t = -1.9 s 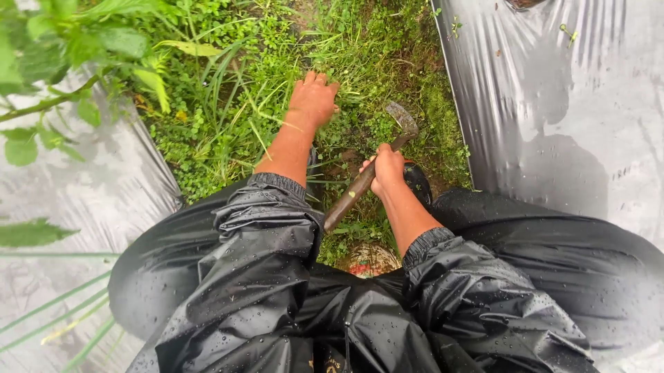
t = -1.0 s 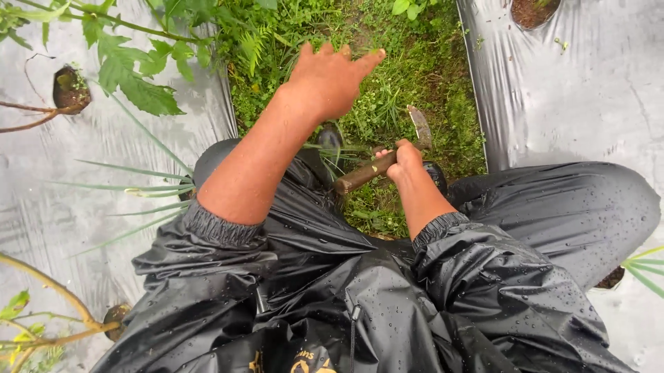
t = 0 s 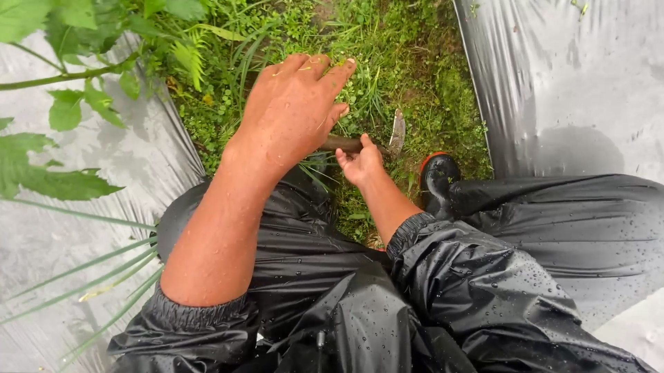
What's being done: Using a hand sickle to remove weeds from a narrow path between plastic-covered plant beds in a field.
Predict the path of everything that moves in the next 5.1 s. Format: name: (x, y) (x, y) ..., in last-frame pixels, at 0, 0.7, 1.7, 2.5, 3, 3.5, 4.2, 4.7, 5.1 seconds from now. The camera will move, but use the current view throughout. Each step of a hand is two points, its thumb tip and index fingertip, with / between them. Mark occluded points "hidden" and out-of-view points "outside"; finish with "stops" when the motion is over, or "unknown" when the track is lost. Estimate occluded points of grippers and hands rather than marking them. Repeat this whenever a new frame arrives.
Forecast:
hand sickle with wooden handle: (355, 145) (353, 132) (362, 133) (355, 149) (372, 172) (392, 194) (404, 192) (386, 186) (357, 146)
left hand: (340, 109)/(346, 60) (337, 109)/(345, 59) (327, 121)/(337, 73) (331, 120)/(350, 79) (323, 134)/(339, 91) (340, 147)/(356, 104) (355, 153)/(373, 112) (355, 158)/(375, 117) (335, 151)/(353, 107)
right hand: (363, 135)/(354, 141) (358, 121)/(347, 126) (374, 133)/(364, 135) (353, 142)/(345, 148) (380, 159)/(379, 162) (392, 173)/(394, 179) (395, 175)/(400, 179) (391, 167)/(387, 171) (371, 141)/(357, 139)

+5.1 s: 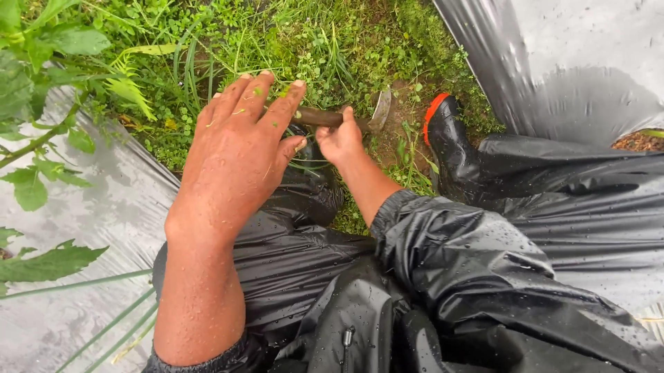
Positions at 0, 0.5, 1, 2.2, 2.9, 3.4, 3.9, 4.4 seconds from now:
hand sickle with wooden handle: (334, 119) (357, 99) (345, 100) (421, 90) outside outside outside outside
left hand: (297, 140)/(297, 86) (293, 144)/(292, 89) (293, 141)/(293, 86) (314, 110)/(310, 55) (427, 79)/(402, 35) (402, 80)/(402, 79) (379, 78)/(376, 47) (388, 62)/(391, 35)
right hand: (347, 108)/(332, 112) (376, 97)/(356, 95) (354, 88)/(339, 95) (403, 82)/(411, 95) (470, 4)/outside outside outside (451, 6)/outside

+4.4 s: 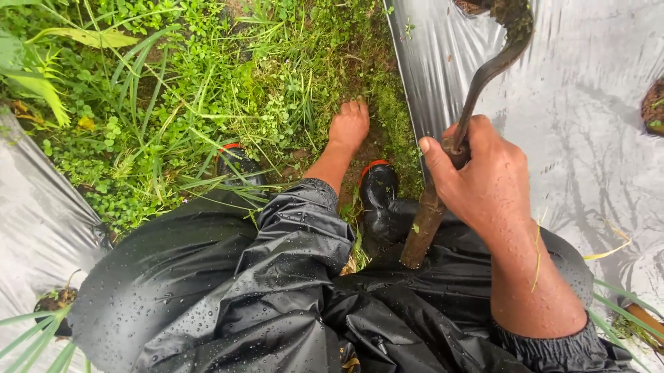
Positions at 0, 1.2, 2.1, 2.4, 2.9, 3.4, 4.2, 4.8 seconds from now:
hand sickle with wooden handle: (460, 140) (455, 129) (440, 107) (438, 107) (442, 108) (447, 120) (451, 127) (454, 140)
clump of loose green weeds: hidden hidden hidden hidden hidden hidden (290, 56) (243, 43)
left hand: (351, 119)/(359, 97) (332, 82)/(333, 85) (341, 86)/(348, 76) (321, 71)/(321, 71) (354, 85)/(354, 36) (338, 137)/(348, 116) (293, 109)/(318, 71) (232, 64)/(233, 64)
right hand: (428, 144)/(455, 142) (423, 135)/(449, 136) (409, 123)/(432, 123) (408, 122)/(432, 124) (410, 125)/(436, 122) (415, 133)/(444, 129) (419, 141)/(447, 138) (421, 151)/(451, 148)

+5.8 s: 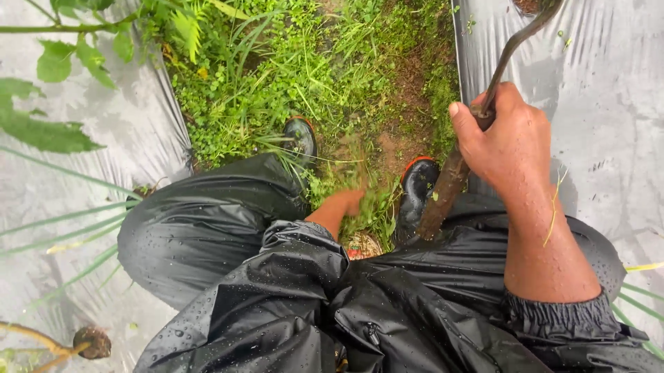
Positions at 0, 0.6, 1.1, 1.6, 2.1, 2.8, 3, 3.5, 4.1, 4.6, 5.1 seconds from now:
hand sickle with wooden handle: (485, 109) (498, 133) (504, 137) (407, 153) (378, 175) (377, 177) (376, 181) (377, 176) (371, 173) (356, 168) (358, 170)
clump of loose green weeds: (355, 195) (336, 201) (347, 220) (331, 203) stops
left hand: (348, 214)/(368, 184) (365, 229)/(360, 212) (365, 213)/(369, 195) (330, 138)/(333, 90) (276, 135)/(275, 91) (305, 187)/(309, 138) (295, 163)/(297, 121) (255, 142)/(245, 101) (260, 146)/(249, 107) (242, 141)/(227, 103) (243, 142)/(228, 101)
right hand: (455, 109)/(480, 108) (469, 129)/(492, 130) (481, 127)/(498, 132) (408, 139)/(411, 137) (373, 162)/(381, 169) (375, 164)/(387, 162) (371, 164)/(385, 163) (370, 170)/(371, 176) (363, 164)/(365, 170) (346, 156)/(348, 160) (348, 162)/(351, 164)

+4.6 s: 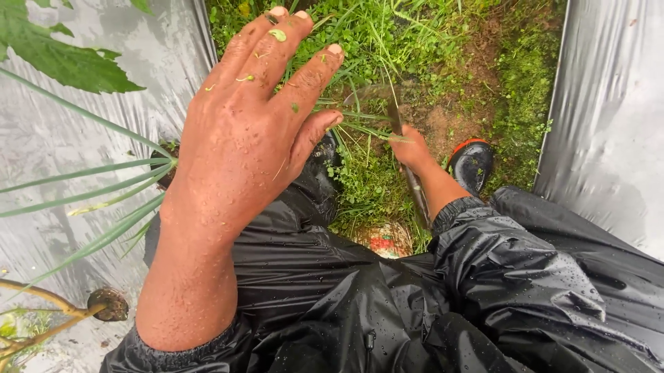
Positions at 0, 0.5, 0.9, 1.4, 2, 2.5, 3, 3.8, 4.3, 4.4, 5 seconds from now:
hand sickle with wooden handle: (403, 148) (405, 150) (415, 144) (403, 154) (395, 153) (401, 135) (400, 141) (399, 132) (404, 119) (402, 131) (401, 133)
left hand: (338, 110)/(332, 55) (337, 112)/(334, 53) (341, 113)/(337, 50) (344, 115)/(339, 49) (347, 119)/(345, 54) (347, 121)/(341, 53) (347, 127)/(344, 56) (349, 124)/(346, 56) stops
right hand: (393, 133)/(395, 138) (395, 140)/(398, 143) (405, 136)/(408, 142) (393, 140)/(397, 146) (386, 144)/(390, 150) (397, 119)/(398, 125) (388, 130)/(391, 130) (387, 122)/(390, 120) (392, 104)/(393, 109) (385, 115)/(386, 119) (375, 122)/(383, 117)

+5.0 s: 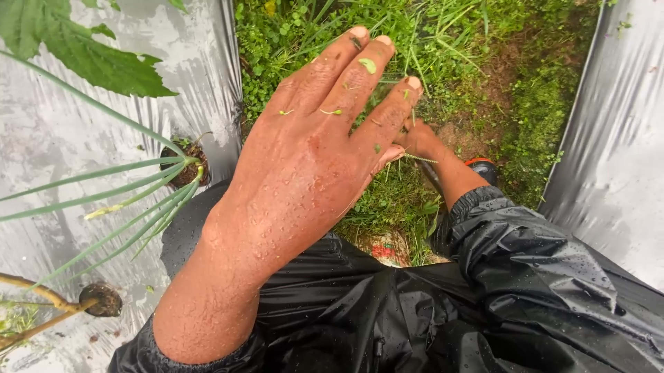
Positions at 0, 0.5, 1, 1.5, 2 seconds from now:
hand sickle with wooden handle: (413, 143) (418, 144) (416, 144) (418, 156) (428, 149)
left hand: (396, 147)/(415, 83) (399, 148)/(414, 80) (402, 143)/(416, 81) (406, 156)/(427, 85) (408, 156)/(424, 88)
right hand: (388, 130)/(396, 125) (401, 126)/(407, 134) (401, 133)/(406, 139) (410, 145)/(409, 150) (421, 130)/(424, 136)

